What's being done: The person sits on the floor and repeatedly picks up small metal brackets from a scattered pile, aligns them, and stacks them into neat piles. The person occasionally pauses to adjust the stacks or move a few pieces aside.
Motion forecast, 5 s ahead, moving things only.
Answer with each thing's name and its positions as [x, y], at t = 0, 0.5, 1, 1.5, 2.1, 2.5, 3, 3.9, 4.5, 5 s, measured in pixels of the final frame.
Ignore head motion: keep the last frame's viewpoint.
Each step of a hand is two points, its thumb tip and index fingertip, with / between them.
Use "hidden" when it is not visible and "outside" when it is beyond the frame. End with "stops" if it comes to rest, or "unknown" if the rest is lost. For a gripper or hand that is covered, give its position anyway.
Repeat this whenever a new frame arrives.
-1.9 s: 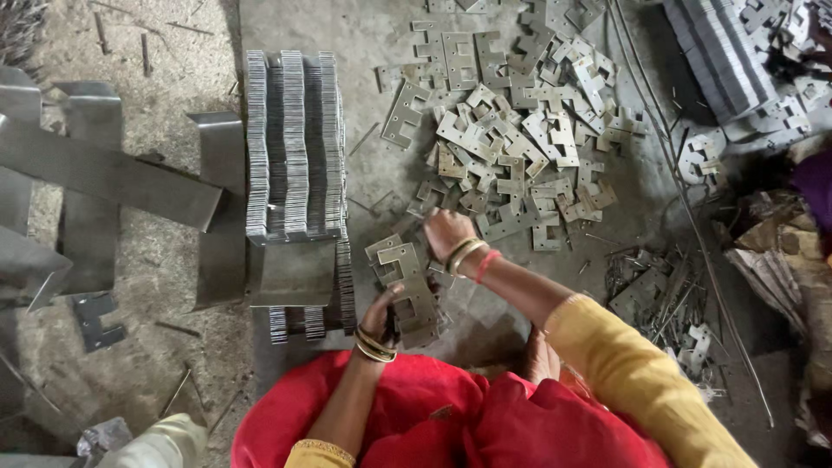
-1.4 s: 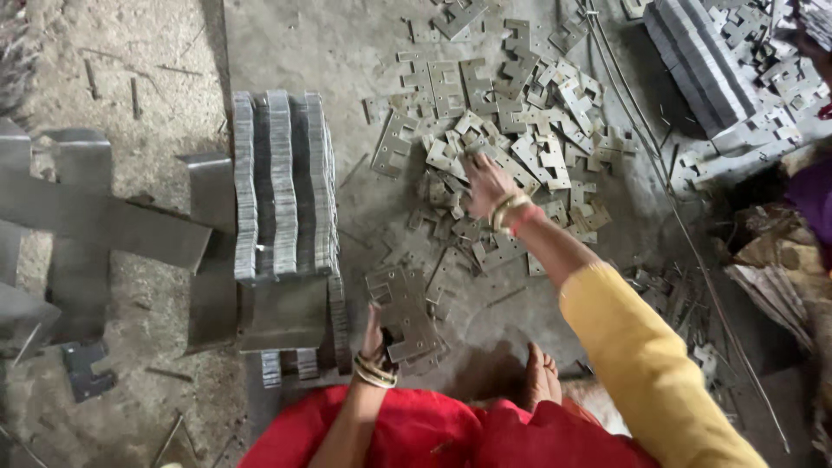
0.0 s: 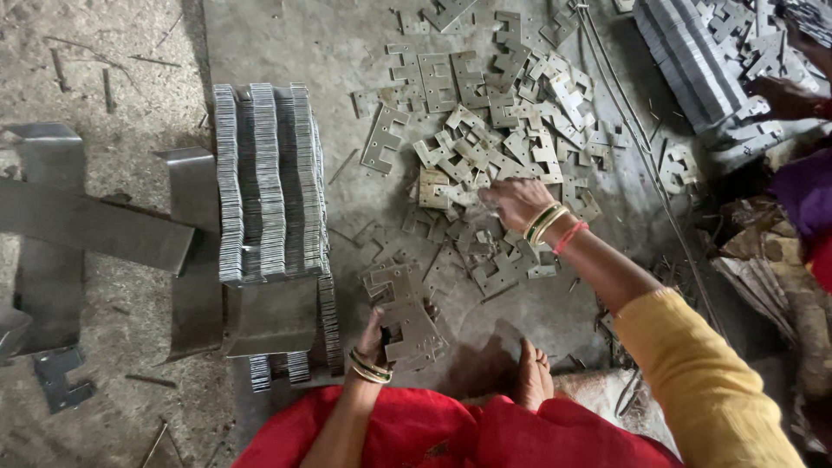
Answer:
bunch of E-shaped metal plates: [404, 316] [404, 318] [406, 307] [409, 315] [404, 315] [404, 316] [403, 327] [405, 321] [407, 319] [399, 334]
left hand: [375, 309]/[413, 299] [386, 315]/[404, 309] [389, 314]/[401, 298] [381, 309]/[400, 296] [378, 318]/[405, 305] [372, 315]/[412, 298] [374, 325]/[406, 313] [372, 322]/[400, 308] [378, 327]/[407, 313] [373, 331]/[407, 314]
right hand: [511, 208]/[479, 198] [478, 170]/[449, 142] [471, 232]/[465, 207] [452, 224]/[441, 205] [466, 251]/[449, 220] [491, 259]/[470, 257] [485, 275]/[463, 267] [532, 205]/[522, 198] [489, 226]/[496, 217] [441, 361]/[415, 338]

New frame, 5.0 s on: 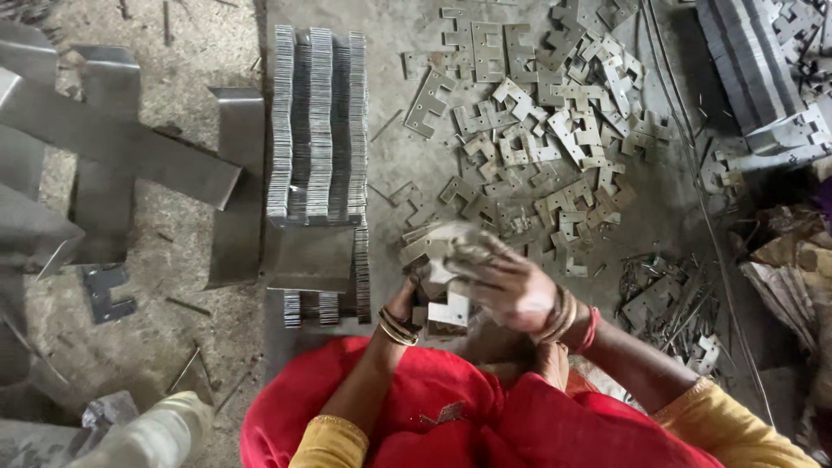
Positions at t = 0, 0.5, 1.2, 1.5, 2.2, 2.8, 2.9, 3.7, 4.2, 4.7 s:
bunch of E-shaped metal plates: [439, 276] [390, 250] [315, 240] [313, 246] hidden hidden hidden hidden hidden hidden
second bunch of E-shaped metal plates: hidden hidden hidden hidden hidden hidden [461, 228] [440, 252] [433, 256] [457, 262]
left hand: [411, 274]/[444, 265] [396, 295]/[401, 225] [218, 216]/[226, 199] [214, 204]/[255, 190] [380, 215]/[367, 191] [438, 238]/[438, 229] [441, 238]/[440, 227] [441, 264]/[442, 248] [441, 255]/[432, 245] [425, 234]/[463, 239]
right hand: [483, 300]/[463, 273] [414, 289]/[466, 195] [322, 267]/[370, 197] [322, 279]/[367, 209] [466, 195]/[488, 159] [559, 194]/[561, 185] [585, 207]/[584, 202] [533, 208]/[551, 201] [496, 245]/[481, 233] [549, 250]/[538, 227]

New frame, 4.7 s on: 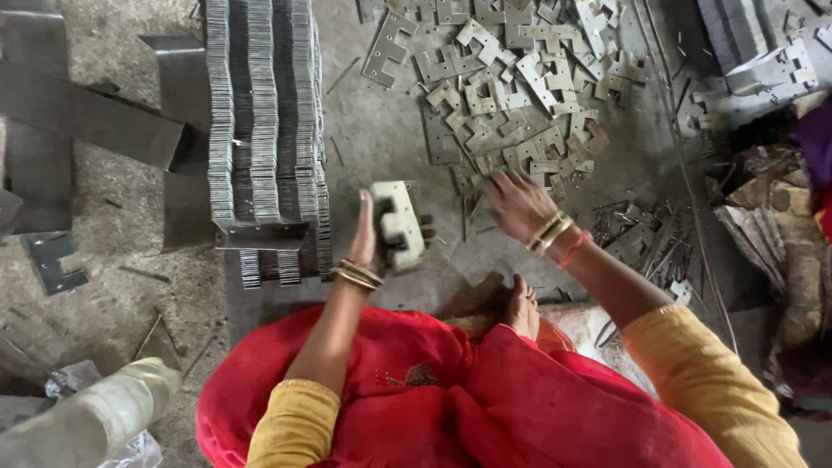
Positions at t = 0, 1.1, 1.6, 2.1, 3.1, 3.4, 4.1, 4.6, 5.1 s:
second bunch of E-shaped metal plates: [398, 226] [431, 245] [440, 240] [442, 236] [418, 234] [416, 233] [410, 241] [410, 236] [416, 232]
grey E-shaped metal plate: hidden hidden hidden hidden [583, 152] [583, 152] [583, 152] [577, 149] [541, 185]
left hand: [360, 198]/[405, 201] [414, 215]/[441, 224] [413, 210]/[451, 219] [404, 206]/[442, 216] [399, 219]/[424, 220] [396, 215]/[427, 219] [399, 226]/[416, 224] [392, 221]/[421, 224] [386, 219]/[410, 214]
right hand: [497, 210]/[484, 186] [531, 205]/[519, 195] [530, 232]/[550, 208] [502, 224]/[496, 208] [511, 163]/[493, 137] [507, 174]/[489, 163] [489, 172]/[481, 154] [570, 169]/[579, 164] [555, 197]/[554, 175]

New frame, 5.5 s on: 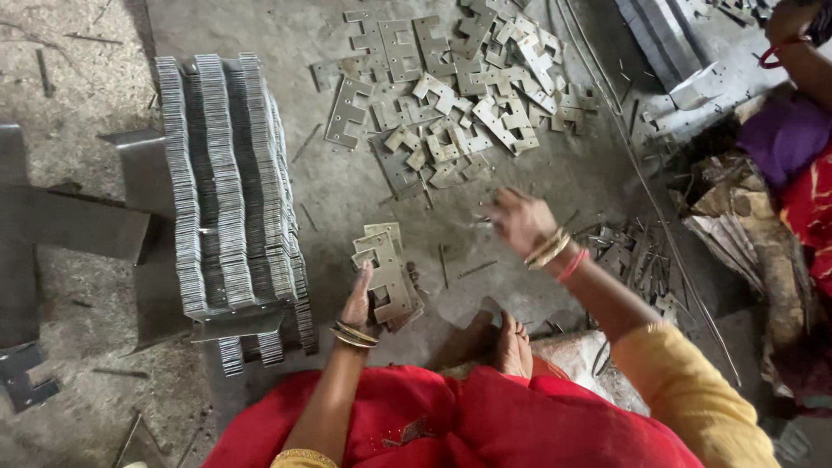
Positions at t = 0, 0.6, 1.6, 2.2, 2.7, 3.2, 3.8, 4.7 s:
second bunch of E-shaped metal plates: [387, 276] [375, 284] [376, 281] [358, 285] [358, 292] [367, 295] [369, 299] [374, 306]
left hand: [363, 262]/[388, 255] [355, 270]/[383, 268] [352, 271]/[383, 268] [318, 275]/[372, 264] [344, 281]/[367, 274] [348, 289]/[371, 276] [350, 290]/[382, 279] [373, 297]/[391, 292]
right hand: [489, 225]/[483, 211] [468, 176]/[460, 158] [441, 240]/[433, 224] [405, 193]/[406, 189] [401, 175]/[411, 157] [403, 278]/[401, 265] [531, 253]/[529, 252] [392, 298]/[393, 264]

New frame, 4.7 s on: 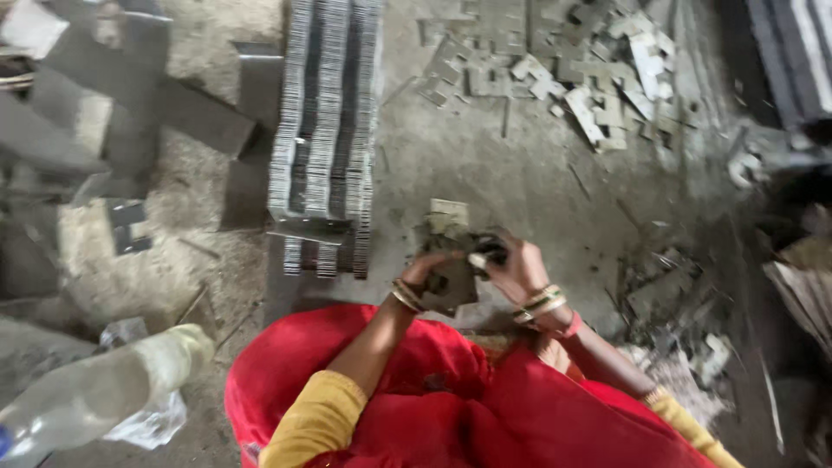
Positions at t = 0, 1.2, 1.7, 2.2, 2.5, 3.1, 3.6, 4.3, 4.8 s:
second bunch of E-shaped metal plates: [450, 260] [470, 238] [467, 229] [452, 235] [312, 211] [288, 206] [303, 146] [294, 162] [285, 198]
left hand: [448, 254]/[464, 255] [416, 198]/[431, 186] [447, 212]/[453, 187] [263, 207]/[232, 174] [223, 211]/[231, 195] [234, 191]/[234, 174] [253, 186]/[249, 169] [259, 190]/[254, 171] [256, 189]/[263, 172]
right hand: [474, 252]/[482, 223] [475, 249]/[501, 209] [470, 254]/[486, 215] [435, 243]/[447, 221] [323, 248]/[337, 198] [309, 196]/[300, 177] [312, 172]/[316, 139] [300, 195]/[323, 170] [305, 222]/[318, 199]

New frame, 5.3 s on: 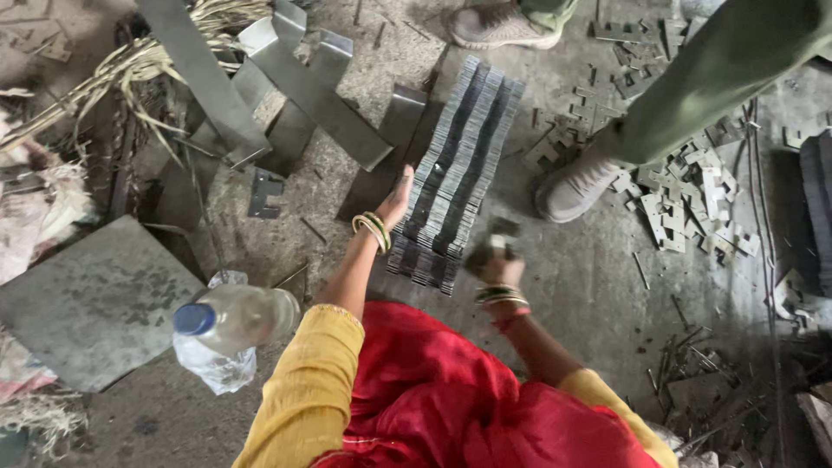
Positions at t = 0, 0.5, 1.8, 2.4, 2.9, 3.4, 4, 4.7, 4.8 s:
second bunch of E-shaped metal plates: [494, 250] [564, 304] [636, 362] [582, 335] [614, 349] [614, 350] [617, 351] [584, 343] [584, 343]
left hand: [399, 170]/[404, 167] [401, 217]/[405, 194] [546, 437]/[542, 432] [517, 375]/[510, 371] [513, 375]/[506, 371] [517, 377]/[510, 374] stops
right hand: [497, 236]/[493, 242] [554, 298]/[562, 296] [648, 381]/[660, 366] [601, 352]/[605, 337] [626, 366]/[634, 350] [626, 366]/[637, 352] [629, 370]/[638, 356] [600, 360]/[604, 345] [599, 361]/[604, 345]

